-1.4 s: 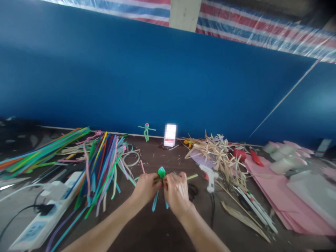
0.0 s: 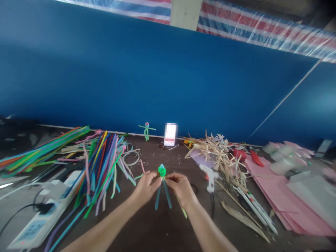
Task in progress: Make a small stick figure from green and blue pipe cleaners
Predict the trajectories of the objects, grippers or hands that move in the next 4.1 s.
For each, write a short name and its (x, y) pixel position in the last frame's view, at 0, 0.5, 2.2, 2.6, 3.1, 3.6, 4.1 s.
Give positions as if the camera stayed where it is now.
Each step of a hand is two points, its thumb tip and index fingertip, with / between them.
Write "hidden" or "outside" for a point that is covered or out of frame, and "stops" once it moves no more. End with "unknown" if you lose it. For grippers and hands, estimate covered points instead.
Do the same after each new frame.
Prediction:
green and blue pipe cleaner figure with yellow arms: (162, 177) (164, 178) (165, 182) (156, 176) (155, 176) (155, 176) (157, 177)
black-handled scissors: (193, 188) (193, 188) hidden (185, 184) (183, 179) (183, 171) (186, 169)
left hand: (163, 177)/(162, 184) (165, 178)/(165, 185) (167, 183)/(165, 187) (158, 175)/(157, 178) (156, 176)/(154, 178) (156, 176)/(153, 178) (158, 177)/(155, 181)
right hand: (164, 181)/(164, 180) (168, 179)/(166, 179) (170, 183)/(168, 183) (189, 189)/(186, 184) (188, 184)/(186, 180) (187, 174)/(186, 174) (174, 171)/(171, 172)

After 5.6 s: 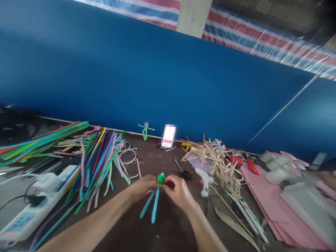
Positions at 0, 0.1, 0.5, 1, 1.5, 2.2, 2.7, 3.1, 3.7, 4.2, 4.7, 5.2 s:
green and blue pipe cleaner figure with yellow arms: (160, 185) (161, 187) (162, 186) (161, 182) (159, 177) (162, 180) (162, 180) (160, 184) (161, 187) (160, 181) (157, 179) (158, 179)

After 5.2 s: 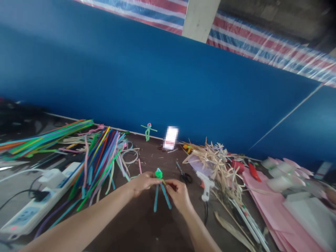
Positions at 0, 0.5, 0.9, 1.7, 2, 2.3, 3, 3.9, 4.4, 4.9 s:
green and blue pipe cleaner figure with yellow arms: (159, 180) (159, 181) (159, 180) (161, 183) (165, 180) (168, 176) (162, 179) stops
right hand: (165, 185)/(161, 183) (167, 186)/(161, 183) (168, 183)/(166, 180) (164, 184)/(165, 187) (168, 181)/(168, 182) (170, 177)/(171, 178) (164, 180)/(163, 182) stops

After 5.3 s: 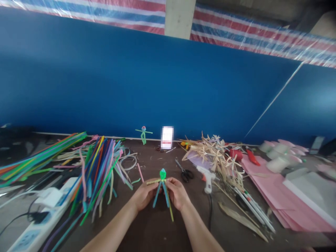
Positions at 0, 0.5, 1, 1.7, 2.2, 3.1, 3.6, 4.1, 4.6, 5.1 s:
green and blue pipe cleaner figure with yellow arms: (163, 181) (163, 181) (162, 183) (160, 182) (159, 185) (159, 182) (159, 182) (160, 184) (160, 185) (160, 191)
left hand: (160, 184)/(163, 179) (160, 184)/(164, 180) (156, 175)/(161, 181) (163, 184)/(162, 185) (160, 187)/(160, 187) (161, 182)/(158, 187) (161, 183)/(162, 184) (164, 188)/(164, 185) (164, 186)/(163, 187) (162, 196)/(161, 194)
right hand: (166, 181)/(167, 182) (166, 181)/(167, 183) (165, 182)/(167, 184) (162, 184)/(163, 184) (165, 188)/(161, 188) (168, 186)/(166, 190) (165, 188)/(161, 187) (164, 186)/(165, 185) (169, 187)/(164, 187) (167, 195)/(166, 200)

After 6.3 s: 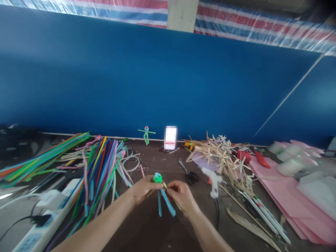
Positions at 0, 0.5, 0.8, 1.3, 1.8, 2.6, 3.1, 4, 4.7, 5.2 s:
green and blue pipe cleaner figure with yellow arms: (160, 185) (159, 187) (160, 190) (160, 181) (162, 183) (165, 184) (166, 186) stops
left hand: (165, 186)/(165, 186) (165, 192)/(162, 189) (165, 194)/(164, 192) (166, 183)/(165, 181) (166, 185)/(168, 183) (171, 186)/(171, 187) (172, 186)/(174, 185) (170, 192)/(168, 195) (170, 190)/(170, 191) (166, 189)/(165, 191)
right hand: (166, 189)/(165, 190) (165, 192)/(167, 191) (169, 193)/(166, 194) (178, 181)/(177, 182) (171, 190)/(171, 192) (176, 185)/(172, 185) (174, 183)/(173, 186) (175, 190)/(172, 192) (174, 189)/(174, 191) (174, 189)/(174, 194)

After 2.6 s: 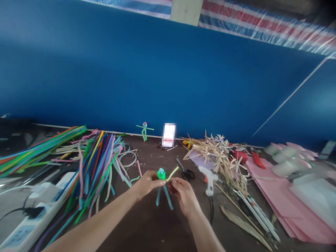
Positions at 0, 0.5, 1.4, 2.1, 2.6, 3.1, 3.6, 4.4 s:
left hand: (167, 183)/(167, 183) (169, 183)/(170, 182) (166, 189)/(164, 191) (166, 187)/(167, 187) (162, 185)/(161, 187) (163, 186)/(163, 188) (166, 187)/(167, 187) (164, 190)/(160, 191)
right hand: (172, 182)/(168, 182) (170, 179)/(169, 183) (171, 187)/(168, 189) (170, 186)/(170, 188) (170, 185)/(170, 190) (170, 184)/(168, 184) (172, 185)/(168, 186) (170, 189)/(167, 191)

